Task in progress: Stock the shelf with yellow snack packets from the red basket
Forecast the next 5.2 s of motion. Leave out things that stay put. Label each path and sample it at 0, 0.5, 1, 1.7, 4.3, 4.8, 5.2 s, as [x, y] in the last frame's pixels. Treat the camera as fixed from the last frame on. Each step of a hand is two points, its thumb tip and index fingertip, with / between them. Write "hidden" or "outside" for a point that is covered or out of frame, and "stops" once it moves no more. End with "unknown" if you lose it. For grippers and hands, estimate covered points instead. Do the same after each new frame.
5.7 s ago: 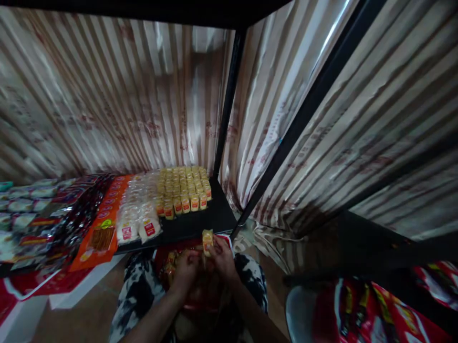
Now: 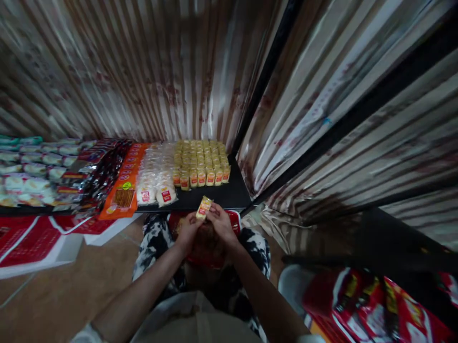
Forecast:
yellow snack packet: [204, 208] [197, 193] [195, 185] stops
left hand: [205, 219]/[201, 214] [190, 205]/[190, 200] [192, 197]/[194, 191] [193, 195]/[194, 189] unknown

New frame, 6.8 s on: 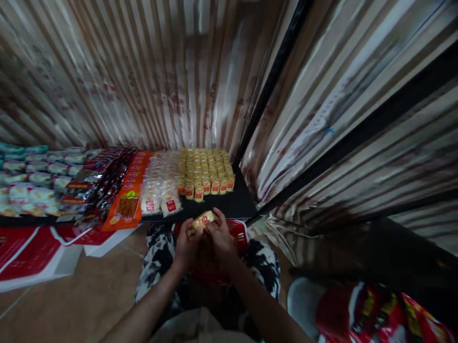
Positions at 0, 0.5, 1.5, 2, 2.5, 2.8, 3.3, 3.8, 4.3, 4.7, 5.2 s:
yellow snack packet: [203, 220] [185, 207] [186, 200] [185, 196] [184, 195] stops
left hand: [200, 229]/[194, 220] [179, 207]/[183, 197] [174, 213]/[180, 206] [168, 213]/[176, 206] [170, 215]/[176, 205] [170, 213]/[176, 205] [171, 211]/[176, 205] [183, 192]/[179, 184] [179, 188]/[181, 183] [183, 191]/[182, 182] [186, 204]/[192, 199]
right hand: [206, 221]/[212, 210] [190, 215]/[190, 209] [184, 204]/[190, 193] [182, 200]/[188, 194] [181, 201]/[184, 197] [183, 200]/[181, 199] [185, 201]/[181, 199] [194, 190]/[196, 186] [195, 189]/[192, 184] [195, 187]/[190, 182] [196, 187]/[196, 178]

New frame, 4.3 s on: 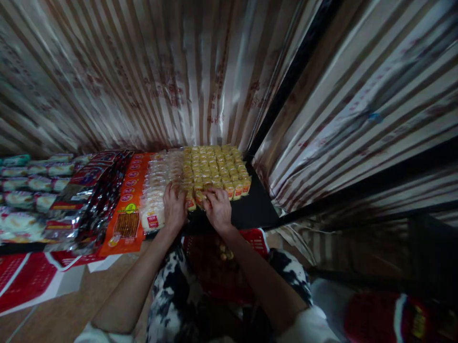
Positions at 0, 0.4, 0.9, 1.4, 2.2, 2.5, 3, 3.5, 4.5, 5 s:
left hand: [187, 199]/[188, 193] [191, 203]/[190, 192] [196, 217]/[203, 210] [200, 223]/[206, 210] [199, 218]/[207, 202] [201, 217]/[205, 202] [201, 218]/[206, 205] [203, 218]/[209, 207] [215, 265]/[219, 257] unknown
right hand: [206, 199]/[202, 193] [206, 196]/[199, 191] [207, 197]/[206, 186] [220, 212]/[219, 201] [217, 209]/[218, 202] [218, 209]/[218, 201] [216, 206]/[216, 202] [216, 205]/[212, 206] unknown

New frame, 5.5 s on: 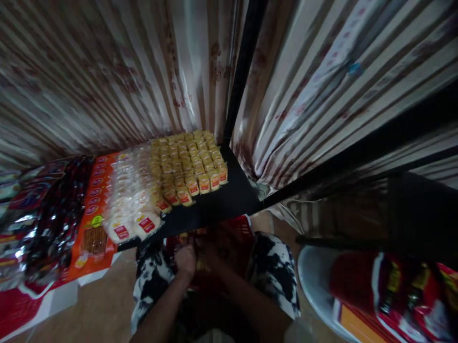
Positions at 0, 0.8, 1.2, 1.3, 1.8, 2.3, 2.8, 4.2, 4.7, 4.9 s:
yellow snack packet: hidden [210, 234] [202, 201] [199, 197] [196, 194] stops
left hand: [189, 248]/[193, 239] [199, 237]/[197, 224] [194, 229]/[197, 212] [191, 226]/[196, 209] [189, 219]/[195, 204] [189, 218]/[193, 202] [192, 216]/[196, 200] [199, 245]/[199, 245] unknown
right hand: [197, 249]/[189, 247] [213, 239]/[209, 223] [204, 205]/[203, 194] [202, 201]/[202, 191] [200, 198]/[201, 191] [202, 200]/[199, 199] [201, 199]/[197, 198] unknown

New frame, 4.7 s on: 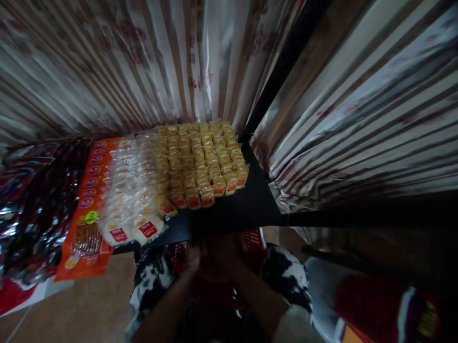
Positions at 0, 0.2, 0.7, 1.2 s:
yellow snack packet: hidden hidden [212, 255] [229, 212]
right hand: [209, 235]/[207, 235] [212, 246]/[209, 238] [228, 272]/[223, 256] [231, 224]/[235, 211]

